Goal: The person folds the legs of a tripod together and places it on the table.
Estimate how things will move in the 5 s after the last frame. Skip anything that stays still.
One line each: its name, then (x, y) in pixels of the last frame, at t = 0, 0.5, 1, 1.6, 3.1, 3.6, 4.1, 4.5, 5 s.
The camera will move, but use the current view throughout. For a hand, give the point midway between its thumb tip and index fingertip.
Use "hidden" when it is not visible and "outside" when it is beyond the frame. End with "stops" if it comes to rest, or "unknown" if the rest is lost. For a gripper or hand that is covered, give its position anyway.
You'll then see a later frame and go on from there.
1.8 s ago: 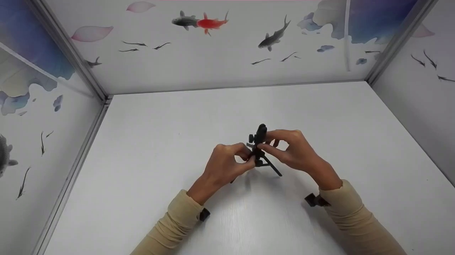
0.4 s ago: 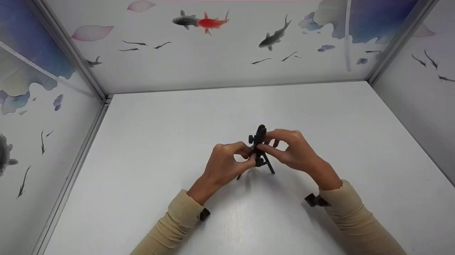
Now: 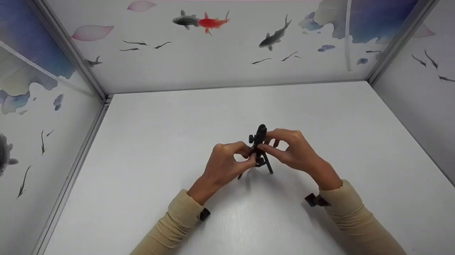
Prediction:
left hand: (256, 155) (256, 155) (257, 154) (257, 154) (257, 154) (253, 163) (255, 164) stops
right hand: (263, 146) (263, 146) (263, 146) (263, 146) (263, 148) (274, 145) (265, 167) stops

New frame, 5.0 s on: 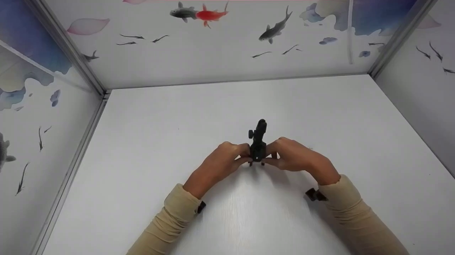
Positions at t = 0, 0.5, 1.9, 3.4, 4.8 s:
left hand: (256, 160) (258, 155) (260, 160) (260, 160) (253, 134)

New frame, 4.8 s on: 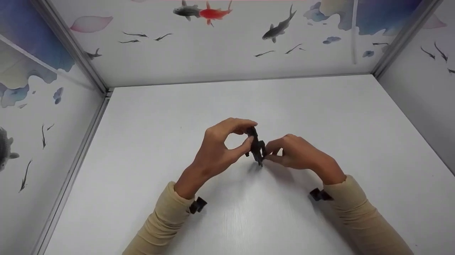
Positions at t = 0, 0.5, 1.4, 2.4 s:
left hand: (257, 133) (240, 133) (233, 148) (230, 153)
right hand: (268, 160) (277, 153) stops

